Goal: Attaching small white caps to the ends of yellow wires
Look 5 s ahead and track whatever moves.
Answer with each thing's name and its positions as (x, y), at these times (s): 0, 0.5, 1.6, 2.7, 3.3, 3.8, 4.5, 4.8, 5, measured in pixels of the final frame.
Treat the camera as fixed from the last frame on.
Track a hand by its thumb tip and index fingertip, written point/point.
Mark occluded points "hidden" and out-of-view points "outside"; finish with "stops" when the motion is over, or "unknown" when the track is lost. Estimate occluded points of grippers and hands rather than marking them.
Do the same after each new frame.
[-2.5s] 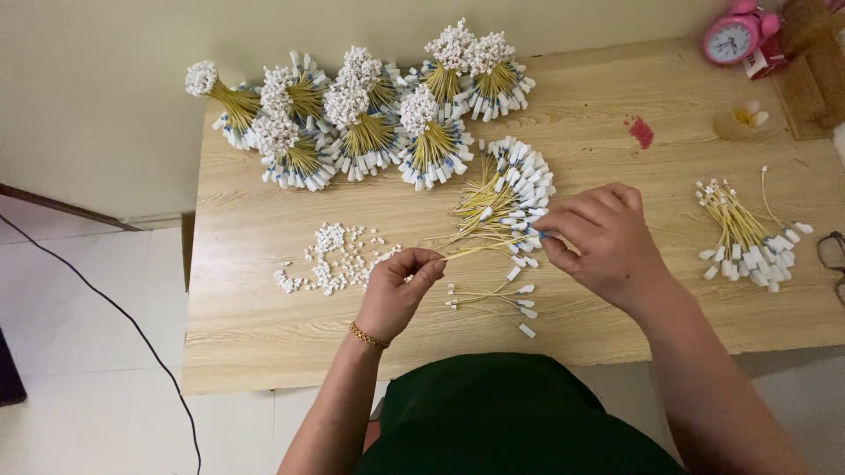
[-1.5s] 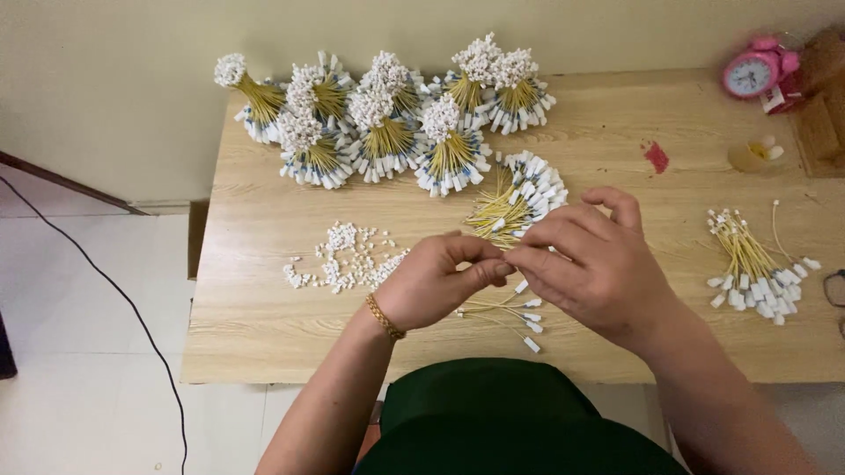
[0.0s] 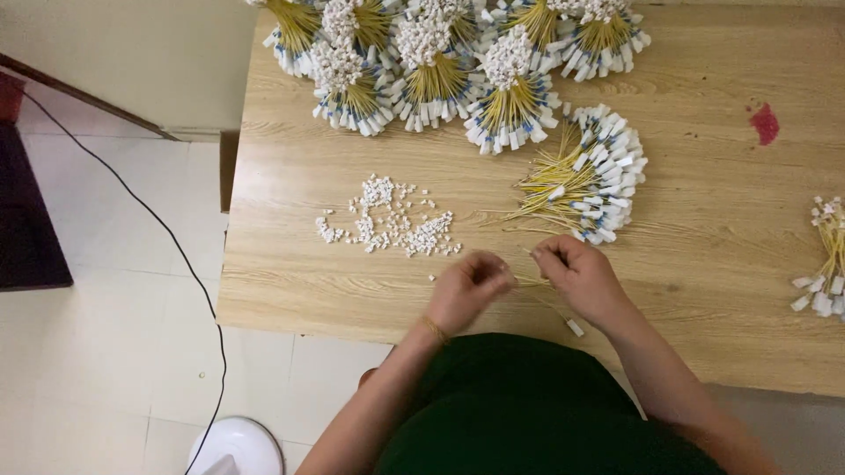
yellow wire with white and blue connector: (539, 257) (549, 253) (565, 249) (565, 246) (570, 247) (566, 241) (564, 243) (552, 246) (534, 281)
left hand: (508, 279)/(503, 267) (454, 217)/(452, 211) (519, 235)/(526, 221) (529, 243)/(535, 233) (520, 229)/(528, 220) (527, 237)/(533, 228) (536, 245)/(540, 236) (527, 245)/(531, 239) (493, 256)/(496, 252)
right hand: (538, 253)/(536, 257) (541, 253)/(540, 248) (557, 253)/(554, 254) (558, 251)/(561, 261) (571, 246)/(564, 253) (562, 245)/(573, 255) (564, 246)/(576, 260) (551, 244)/(559, 257) (577, 242)/(579, 235)

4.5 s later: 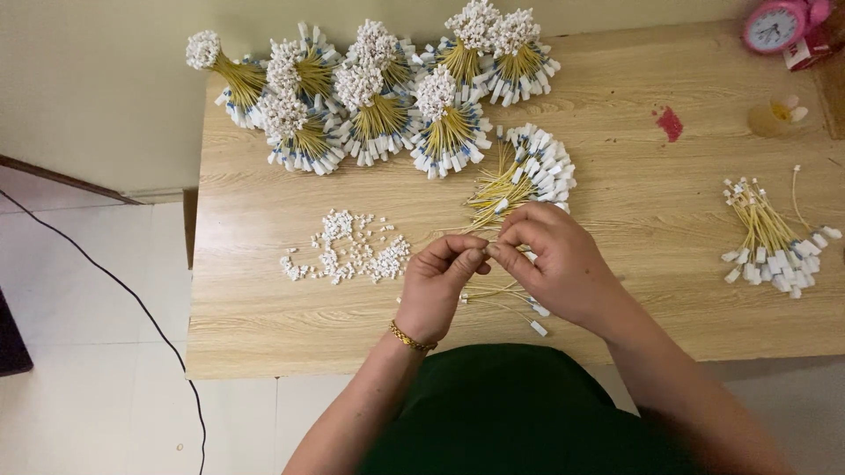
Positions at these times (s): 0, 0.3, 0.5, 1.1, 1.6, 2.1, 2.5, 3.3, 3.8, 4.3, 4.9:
yellow wire with white and blue connector: (502, 245) (498, 251) (494, 290) (494, 290) (494, 290) (494, 290) (494, 290) (494, 290) hidden hidden hidden
yellow wire with white and blue connector: hidden hidden hidden hidden (477, 221) (487, 231) (484, 195) (495, 227) (480, 284) (478, 295) (488, 275)
left hand: (478, 250)/(481, 242) (475, 253)/(479, 247) (453, 271)/(456, 267) (452, 270)/(452, 266) (445, 265)/(446, 255) (493, 232)/(493, 224) (461, 234)/(451, 206) (443, 249)/(447, 250) (465, 290)/(465, 293) (462, 305)/(461, 308) (400, 300)/(402, 298)
right hand: (495, 245)/(507, 256) (491, 247)/(499, 258) (525, 247)/(526, 240) (528, 248)/(532, 242) (497, 212)/(494, 207) (511, 227)/(501, 211) (527, 194)/(524, 180) (552, 216)/(542, 204) (475, 288)/(474, 289) (478, 299)/(478, 299) (483, 276)/(480, 275)

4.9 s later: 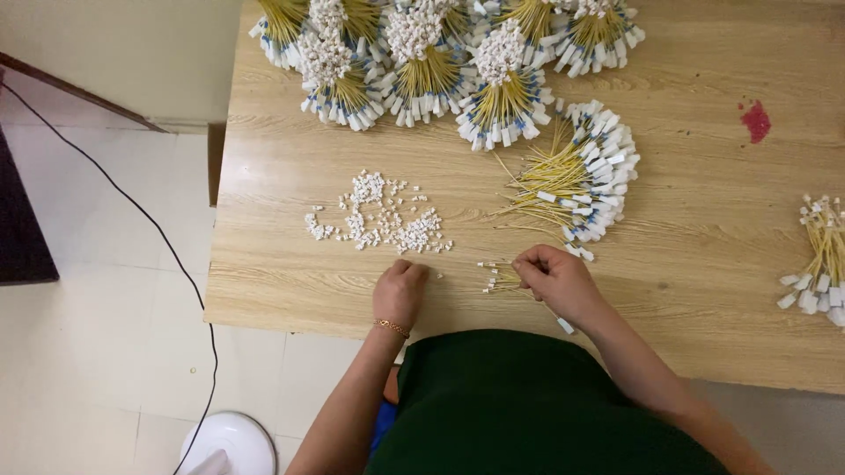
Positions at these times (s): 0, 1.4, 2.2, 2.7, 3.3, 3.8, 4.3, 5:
yellow wire with white and blue connector: (526, 267) (583, 253) (583, 255) (574, 255) (579, 255) (581, 254) (576, 257) (524, 281)
left hand: (424, 274)/(426, 272) (516, 232)/(523, 217) (524, 237)/(532, 226) (528, 242)/(533, 232) (516, 233)/(526, 223) (518, 236)/(528, 225) (520, 240)/(527, 230) (474, 274)/(473, 270)
right hand: (519, 267)/(516, 264) (563, 239)/(565, 244) (574, 242)/(573, 252) (558, 246)/(560, 252) (558, 249)/(562, 254) (563, 244)/(571, 256) (562, 242)/(566, 258) (576, 257)/(574, 249)

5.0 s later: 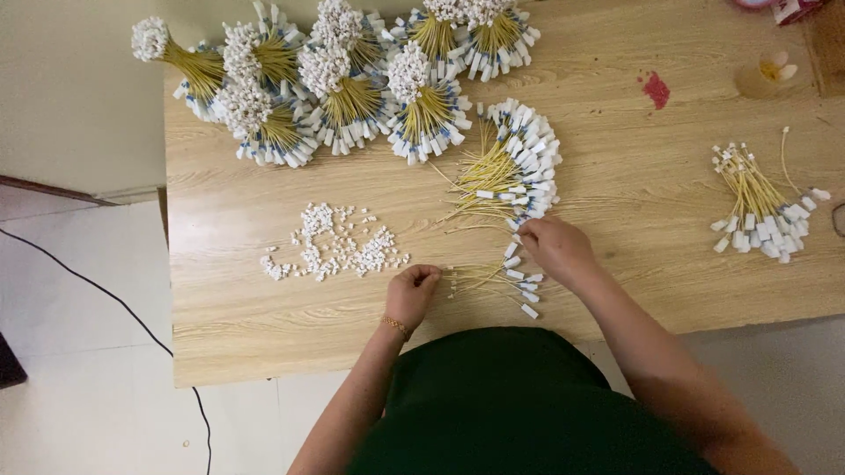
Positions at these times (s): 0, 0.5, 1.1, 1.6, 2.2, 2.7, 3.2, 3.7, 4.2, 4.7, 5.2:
yellow wire with white and blue connector: (478, 230) (481, 228) (484, 207) (473, 217) (458, 253) (477, 238) (494, 231) (493, 245) (505, 198) (526, 186) (523, 195)
small white cap: hidden hidden hidden hidden hidden hidden hidden hidden (455, 197) (473, 179) (476, 189)
left hand: (439, 277)/(438, 274) (449, 273)/(448, 260) (454, 239)/(453, 220) (452, 231)/(460, 231) (449, 256)/(450, 257) (410, 295)/(403, 284) (409, 280)/(407, 272) (409, 282)/(409, 278) (455, 208)/(443, 195) (466, 186)/(467, 171) (468, 192)/(474, 175)
right hand: (525, 240)/(523, 233) (515, 240)/(522, 231) (523, 210)/(517, 200) (513, 217)/(507, 215) (454, 252)/(457, 257) (465, 241)/(464, 237) (477, 237)/(474, 229) (478, 247)/(477, 240) (496, 206)/(495, 195) (501, 190)/(508, 191) (506, 189)/(505, 200)

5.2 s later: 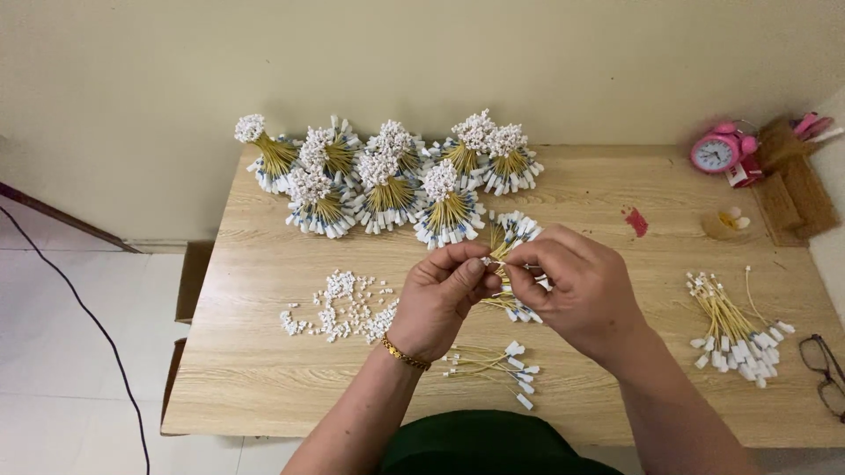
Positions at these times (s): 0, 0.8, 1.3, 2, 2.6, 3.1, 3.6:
right hand: (509, 256)/(508, 262) (512, 249)/(509, 260) (500, 251)/(500, 254) (491, 262)/(493, 268) (497, 271)/(490, 270) (496, 260)/(500, 267) (501, 264)/(505, 268)

